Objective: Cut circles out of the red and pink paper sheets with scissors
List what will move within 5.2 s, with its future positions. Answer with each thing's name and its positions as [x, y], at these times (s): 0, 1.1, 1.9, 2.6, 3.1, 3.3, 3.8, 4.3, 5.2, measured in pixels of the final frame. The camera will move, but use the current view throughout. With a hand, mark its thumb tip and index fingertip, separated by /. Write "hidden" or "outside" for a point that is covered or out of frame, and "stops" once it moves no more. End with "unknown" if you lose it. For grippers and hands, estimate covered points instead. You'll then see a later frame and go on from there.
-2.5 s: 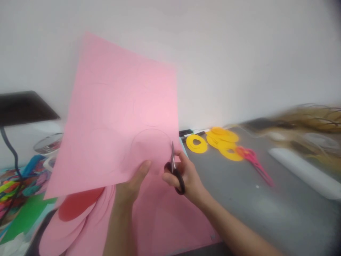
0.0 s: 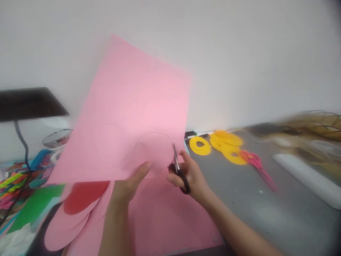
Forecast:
pink paper sheet with traced circles: [132, 119] [136, 121] [150, 115] [143, 120] [143, 120] [143, 120] [143, 121] [143, 122] [146, 122]
black-handled scissors: [177, 169] [177, 169] [176, 170] [176, 171] [175, 172] [175, 171] [174, 173] stops
left hand: [152, 162]/[148, 152] [150, 166]/[145, 162] [151, 153]/[142, 141] [151, 159]/[142, 160] [149, 158]/[142, 159] [147, 158]/[141, 159] [144, 160]/[138, 152] [142, 160]/[135, 149] [143, 164]/[138, 159]
right hand: [166, 178]/[173, 157] [160, 180]/[169, 153] [161, 178]/[173, 164] [159, 184]/[170, 167] [159, 184]/[174, 169] [160, 184]/[175, 169] [161, 185]/[175, 169] [162, 185]/[176, 170] [159, 190]/[174, 177]

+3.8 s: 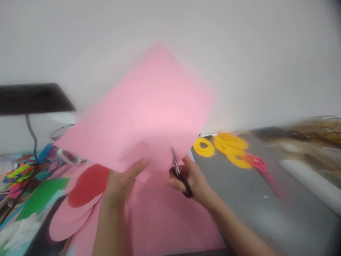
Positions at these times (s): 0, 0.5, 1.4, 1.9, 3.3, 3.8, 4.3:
pink paper sheet with traced circles: [148, 119] [148, 120] [151, 120] [151, 121] [150, 123] [151, 125] [155, 127]
left hand: [147, 157]/[141, 149] [146, 157]/[139, 147] [147, 161]/[141, 157] [146, 162]/[139, 153] [144, 164]/[137, 153] [142, 166]/[135, 152] [146, 168]/[137, 152]
right hand: [164, 183]/[178, 169] [164, 183]/[179, 169] [161, 188]/[176, 176] [160, 190]/[177, 178] [166, 191]/[184, 184] [169, 192]/[189, 186] [170, 194]/[184, 189]

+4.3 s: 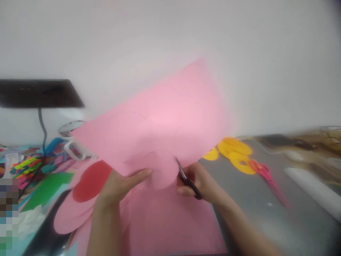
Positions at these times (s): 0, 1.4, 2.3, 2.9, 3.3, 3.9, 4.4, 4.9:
pink paper sheet with traced circles: [163, 127] [164, 127] [190, 134] [193, 152] [184, 149] [173, 138] [173, 138] [180, 139]
black-handled scissors: [184, 178] [185, 178] [187, 171] [179, 173] [175, 176] [179, 173] [179, 175] [186, 167]
left hand: [153, 166]/[143, 150] [152, 167]/[145, 155] [187, 168]/[181, 164] [175, 151]/[170, 148] [159, 144]/[160, 147] [165, 145]/[161, 143] [158, 145]/[158, 142] [171, 149]/[151, 137]
right hand: [175, 194]/[189, 189] [172, 195]/[192, 190] [170, 173]/[181, 169] [166, 183]/[171, 171] [162, 188]/[164, 183] [167, 187]/[170, 171] [168, 189]/[169, 173] [177, 177]/[177, 172]

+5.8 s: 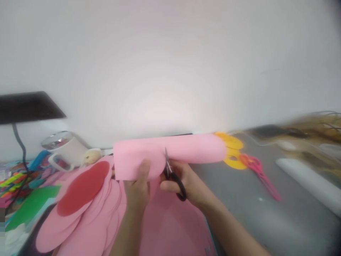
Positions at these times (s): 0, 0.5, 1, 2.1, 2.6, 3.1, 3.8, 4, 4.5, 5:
left hand: [151, 158]/[136, 146] [148, 158]/[143, 154] [148, 159]/[141, 153] [147, 158]/[137, 151] [146, 158]/[138, 152] stops
right hand: [155, 190]/[163, 177] [154, 187]/[166, 178] [153, 183]/[168, 179] [153, 187]/[163, 178] [152, 187]/[164, 178] [153, 184]/[167, 179] [152, 183]/[168, 181] [152, 183]/[167, 181] [153, 180]/[167, 182] [151, 183]/[165, 181]

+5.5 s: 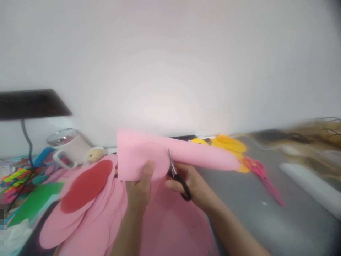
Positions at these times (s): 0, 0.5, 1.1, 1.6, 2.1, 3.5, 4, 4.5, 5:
left hand: [152, 160]/[143, 151] [151, 159]/[144, 153] [148, 159]/[143, 155] [148, 158]/[142, 153] [150, 162]/[143, 155] [164, 159]/[163, 168] [165, 161]/[164, 168] [164, 162]/[162, 170] [162, 161]/[160, 168]
right hand: [158, 185]/[173, 181] [159, 184]/[171, 182] [159, 185]/[166, 181] [157, 184]/[167, 180] [156, 188]/[168, 182] [158, 179]/[167, 175] stops

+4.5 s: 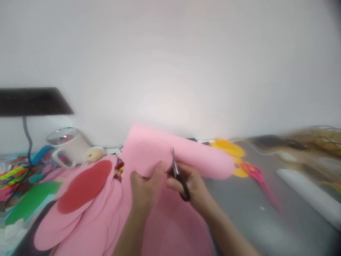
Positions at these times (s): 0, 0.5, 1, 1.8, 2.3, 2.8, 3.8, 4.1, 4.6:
pink paper sheet with traced circles: [176, 146] [176, 146] [177, 145] [178, 143] [177, 141] [177, 140] [180, 139] stops
left hand: [166, 164]/[163, 172] [163, 163]/[162, 170] [165, 164]/[162, 167] [163, 163]/[160, 170] [161, 162]/[159, 171] [160, 163]/[158, 173] [163, 163]/[161, 163] [162, 163]/[161, 167] [161, 163]/[159, 174]

